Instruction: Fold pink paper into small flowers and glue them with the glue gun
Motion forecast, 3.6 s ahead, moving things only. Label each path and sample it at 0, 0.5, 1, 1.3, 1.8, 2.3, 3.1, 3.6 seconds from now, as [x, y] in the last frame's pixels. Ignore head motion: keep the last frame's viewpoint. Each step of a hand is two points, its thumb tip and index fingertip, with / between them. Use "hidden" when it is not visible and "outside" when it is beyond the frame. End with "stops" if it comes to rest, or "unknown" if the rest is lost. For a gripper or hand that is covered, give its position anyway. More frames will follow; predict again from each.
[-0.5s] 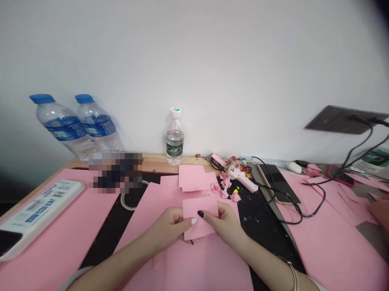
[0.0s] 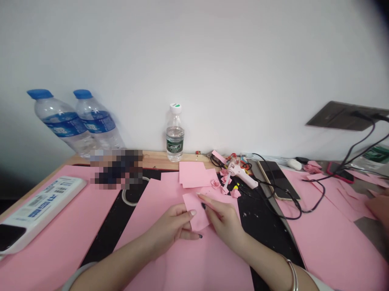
small pink paper square: [197, 211] [195, 211] [193, 209] [193, 209] [191, 210] [197, 218] [202, 203] [201, 203]
left hand: [198, 211]/[202, 216] [188, 198]/[197, 201] [197, 206]/[200, 204] [198, 210]/[199, 205] [198, 214]/[200, 205] [200, 220]/[197, 191] [197, 217]/[195, 218] [197, 213]/[198, 214]
right hand: [209, 207]/[196, 195] [207, 212]/[190, 198] [206, 212]/[188, 198] [205, 212]/[187, 200] [204, 216]/[186, 203] [200, 210]/[211, 219] [206, 202]/[212, 212] [202, 207]/[211, 213]

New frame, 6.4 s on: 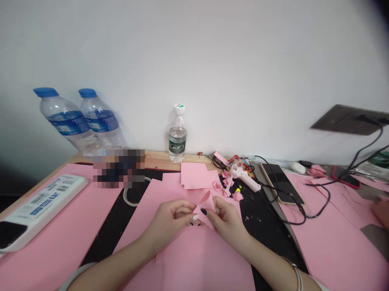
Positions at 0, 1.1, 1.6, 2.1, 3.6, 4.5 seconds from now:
small pink paper square: [204, 209] [199, 204] [197, 200] [201, 212] [202, 229] [197, 204]
left hand: [199, 216]/[198, 211] [196, 206]/[188, 210] [193, 201]/[186, 207] [195, 210]/[189, 215] [198, 223]/[185, 228] [197, 206]/[197, 209]
right hand: [204, 208]/[217, 217] [205, 203]/[213, 220] [207, 199]/[213, 222] [204, 205]/[213, 216] [205, 203]/[215, 214] [199, 220]/[199, 193]

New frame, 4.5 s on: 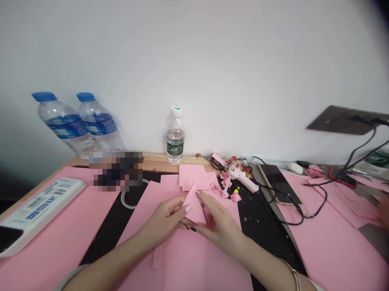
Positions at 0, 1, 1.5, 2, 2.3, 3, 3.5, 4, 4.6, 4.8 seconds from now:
small pink paper square: [194, 206] [195, 212] [192, 218] [194, 221] [194, 222] [194, 219] [194, 219] [193, 220] [192, 218] [193, 216]
left hand: [195, 207]/[195, 210] [195, 209]/[189, 214] [196, 216]/[194, 219] [195, 220]/[198, 220] [196, 217]/[202, 217] [193, 213]/[199, 208] [192, 212]/[199, 205] [186, 213]/[196, 207] [185, 214]/[194, 207] [183, 211]/[192, 208]
right hand: [197, 222]/[196, 195] [205, 211]/[195, 202] [199, 209]/[200, 213] [198, 216]/[198, 213] [198, 214]/[200, 214] [203, 209]/[214, 217] [203, 208]/[213, 216] [203, 209]/[213, 217] [202, 210]/[198, 207] [202, 210]/[199, 206]

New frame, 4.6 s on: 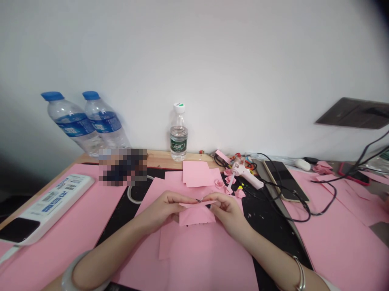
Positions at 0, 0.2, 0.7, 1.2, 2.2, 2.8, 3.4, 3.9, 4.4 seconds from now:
left hand: [189, 209]/[198, 203] [188, 207]/[196, 204] [193, 204]/[193, 208] [193, 208]/[200, 198] [191, 209]/[198, 199] [190, 210]/[198, 205] [191, 213]/[199, 213] [194, 209]/[193, 214] [190, 206]/[189, 217]
right hand: [206, 206]/[202, 203] [206, 206]/[203, 202] [209, 202]/[205, 205] [204, 206]/[200, 200] [206, 207]/[201, 201] [205, 208]/[203, 206] [200, 209]/[201, 211] [193, 207]/[201, 211] [193, 208]/[200, 214]

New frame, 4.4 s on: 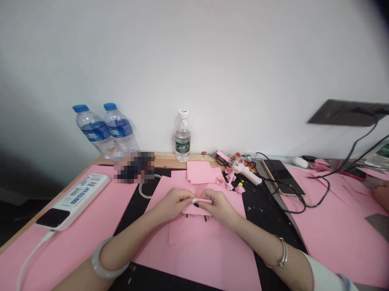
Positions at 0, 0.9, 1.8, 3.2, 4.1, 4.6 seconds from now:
small pink paper square: [198, 207] [196, 203] [197, 196] [198, 196] [196, 199] [196, 199]
left hand: [195, 199]/[194, 209] [194, 193]/[184, 204] [199, 204]/[200, 186] [197, 198]/[201, 190] unknown
right hand: [197, 201]/[203, 206] [202, 193]/[211, 200] [205, 189]/[210, 199] [200, 196]/[201, 195] [204, 195]/[201, 191] [206, 193]/[204, 194]

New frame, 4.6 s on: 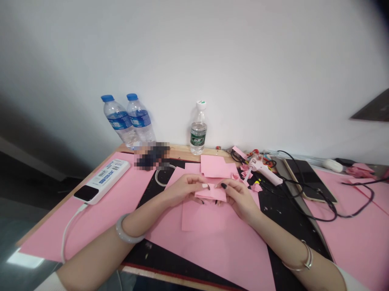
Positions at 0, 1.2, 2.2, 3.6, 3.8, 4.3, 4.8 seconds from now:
left hand: [206, 185]/[209, 186] [207, 189]/[212, 183] [208, 191]/[210, 194] [206, 181]/[196, 190] [206, 185]/[199, 192] [205, 179]/[208, 182] [206, 180]/[211, 180]
right hand: [221, 188]/[219, 188] [217, 193]/[212, 181] [216, 195]/[215, 192] [216, 187]/[223, 196] [216, 187]/[224, 196] [214, 192]/[217, 194] [219, 186]/[219, 194]

